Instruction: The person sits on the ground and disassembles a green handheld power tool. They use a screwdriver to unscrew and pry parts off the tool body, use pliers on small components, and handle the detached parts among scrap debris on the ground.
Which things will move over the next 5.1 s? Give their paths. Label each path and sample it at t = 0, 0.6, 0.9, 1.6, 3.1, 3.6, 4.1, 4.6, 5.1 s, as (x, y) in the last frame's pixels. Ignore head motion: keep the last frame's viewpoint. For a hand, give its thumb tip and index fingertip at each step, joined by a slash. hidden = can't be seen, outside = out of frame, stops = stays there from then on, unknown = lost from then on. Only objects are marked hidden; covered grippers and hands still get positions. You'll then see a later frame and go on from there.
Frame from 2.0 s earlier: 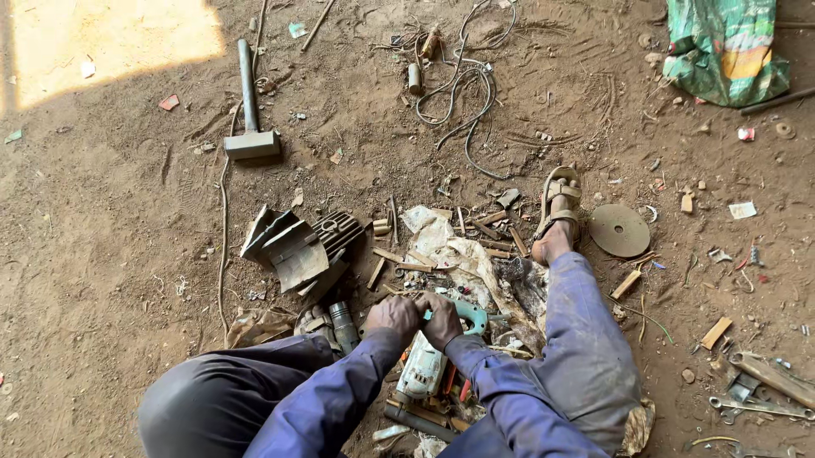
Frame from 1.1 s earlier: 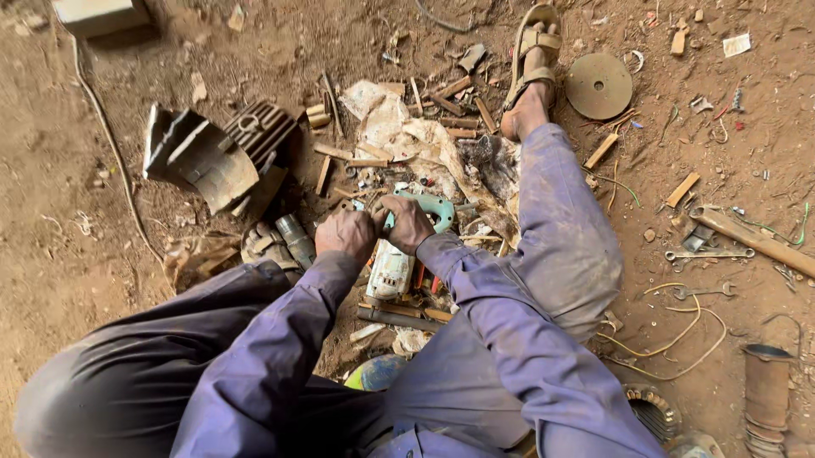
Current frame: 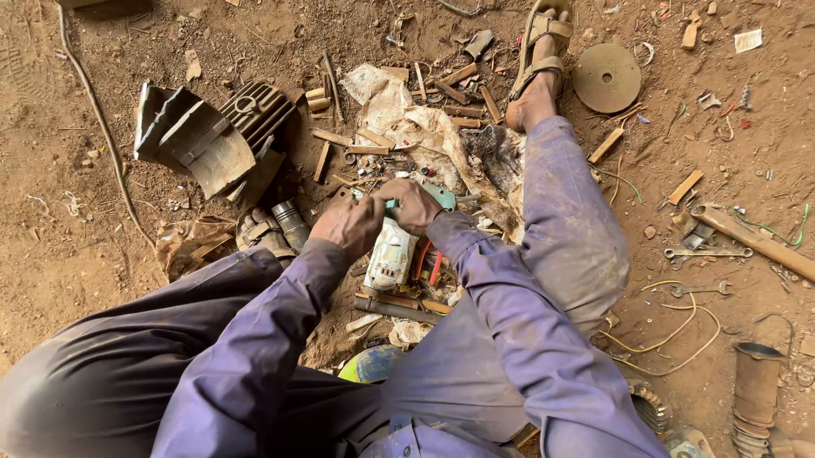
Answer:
green-handled screwdriver: (388, 205) (385, 202) (386, 209) (387, 209) (381, 197) (376, 202) (404, 158) (423, 181) (442, 169)
left hand: (374, 214)/(370, 210) (382, 215)/(377, 205) (380, 208)/(360, 220) (383, 203)/(359, 218) (376, 208)/(373, 190) (384, 201)/(359, 194) (355, 188)/(353, 204) (388, 210)/(387, 222) (391, 205)/(378, 199)
right hand: (386, 210)/(369, 204) (382, 208)/(371, 202) (383, 215)/(368, 203) (381, 210)/(372, 195) (384, 204)/(373, 177) (379, 205)/(371, 187) (391, 165)/(395, 158) (412, 186)/(419, 175) (431, 176)/(436, 165)

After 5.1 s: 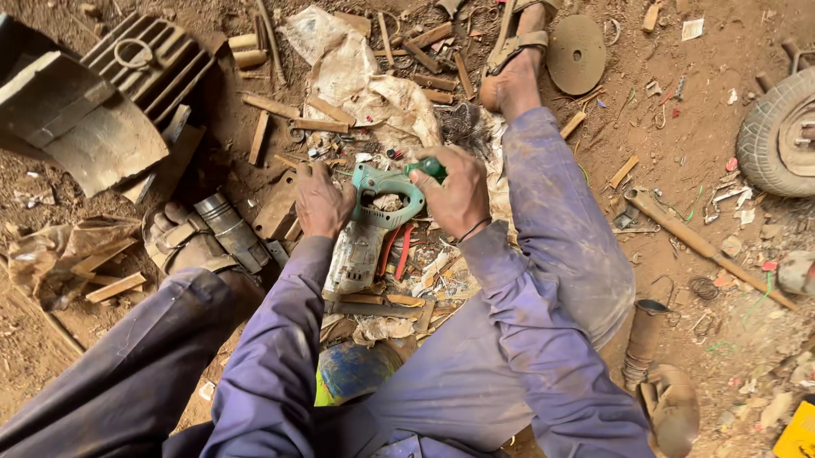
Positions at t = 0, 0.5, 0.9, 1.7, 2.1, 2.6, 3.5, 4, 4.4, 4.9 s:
teal and white power tool: (365, 229) (376, 221) (376, 221) (381, 220) (386, 221) (386, 216) (363, 221) (370, 227) (349, 225) (361, 214)
green-handled screwdriver: (425, 168) (405, 157) (402, 159) (391, 151) (390, 154) hidden hidden (360, 139) hidden hidden
left hand: (347, 189)/(330, 182) (392, 218)/(348, 190) (394, 219)/(348, 190) (375, 217)/(356, 188) (378, 218)/(359, 188) (379, 218)/(360, 187) (377, 179)/(347, 141) (373, 142)/(359, 138) (300, 193)/(288, 188) (276, 274)/(275, 292)
right hand: (413, 175)/(418, 162) (398, 164)/(400, 147) (395, 166)/(398, 150) (395, 149)/(416, 140) (411, 149)/(421, 150) (396, 146)/(418, 140) (353, 137)/(368, 135) (330, 237)/(398, 227) (363, 268)/(381, 205) (379, 229)/(360, 186)

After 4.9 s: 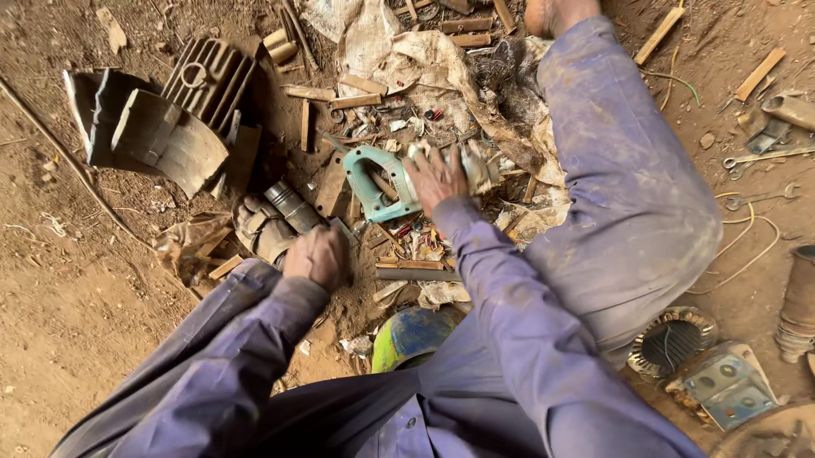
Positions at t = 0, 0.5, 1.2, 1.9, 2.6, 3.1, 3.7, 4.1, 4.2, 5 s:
green-handled screwdriver: hidden hidden hidden hidden (361, 236) (343, 251) (350, 255) stops
left hand: (337, 246)/(340, 262) (366, 263)/(350, 275) (367, 267)/(358, 272) (367, 264)/(354, 274) (360, 253)/(336, 238) (327, 252)/(314, 263) (348, 260)/(333, 279) (344, 272)/(334, 264) (349, 278)/(343, 262) (353, 279)/(340, 270)
right hand: (432, 193)/(408, 153) (435, 175)/(405, 144) (441, 182)/(403, 147) (417, 170)/(398, 135) (352, 234)/(347, 248) (347, 228)/(337, 237) (346, 224)/(342, 236) (344, 237)/(340, 248) (344, 235)/(340, 250) (345, 238)/(348, 254)

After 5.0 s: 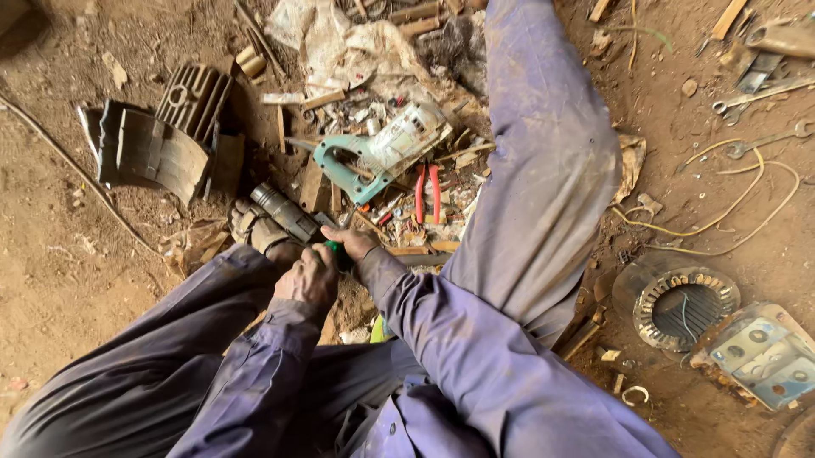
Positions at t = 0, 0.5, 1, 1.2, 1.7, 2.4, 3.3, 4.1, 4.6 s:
green-handled screwdriver: (332, 247) (331, 246) (328, 255) (331, 254) (326, 253) (329, 255) (326, 251) (217, 227) (404, 387)
left hand: (332, 264)/(321, 257) (317, 257)/(306, 254) (321, 246)/(321, 248) (327, 267)/(315, 248) (319, 244)/(318, 263) (318, 255)/(303, 258) (318, 248)/(313, 267) (224, 260)/(196, 254) (310, 233)/(290, 242)
right hand: (324, 227)/(329, 242) (321, 230)/(320, 235) (324, 229)/(322, 230) (321, 232)/(322, 236) (320, 229)/(318, 233) (320, 232)/(321, 240) (322, 230)/(321, 233) (374, 204)/(376, 207) (359, 198)/(368, 196)

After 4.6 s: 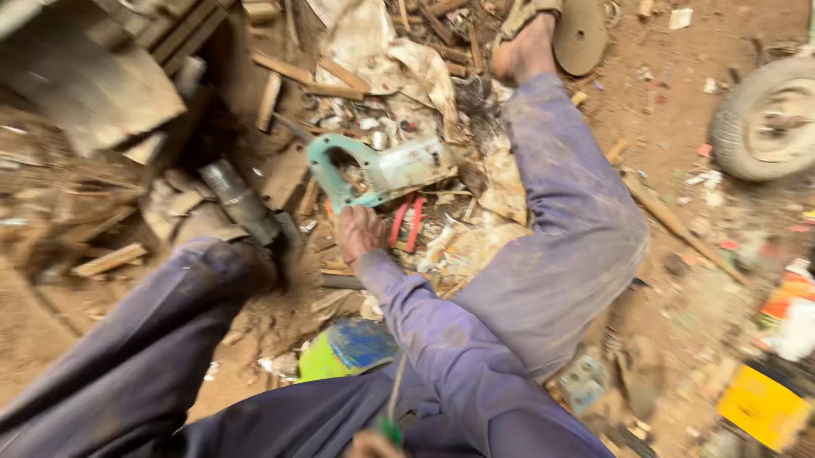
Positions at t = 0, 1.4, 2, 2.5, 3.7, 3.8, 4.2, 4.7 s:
green-handled screwdriver: (390, 425) (344, 393) (306, 225) (291, 194) (289, 197) (291, 196) (303, 186) (294, 191)
left hand: (282, 239)/(249, 243) (339, 392)/(332, 414) (297, 252)/(285, 241) (284, 228)/(273, 205) (282, 226)/(268, 199) (280, 231)/(256, 206) (290, 203)/(273, 211) (284, 216)/(265, 221)
right hand: (337, 209)/(344, 208) (347, 237)/(344, 231) (405, 143)/(445, 135) (398, 144)/(441, 139) stops

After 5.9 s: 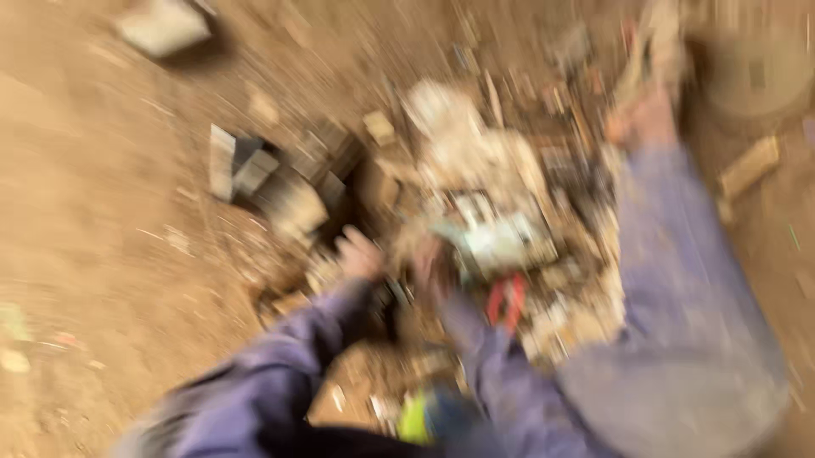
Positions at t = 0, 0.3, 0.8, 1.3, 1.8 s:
left hand: (386, 242)/(345, 229) (389, 230)/(365, 226) (363, 291)/(357, 274) (355, 300)/(359, 296) (338, 274)/(330, 271)
right hand: (422, 258)/(444, 234) (381, 257)/(387, 251) (373, 270)/(366, 256) (373, 269)/(361, 259) (360, 269)/(359, 266)

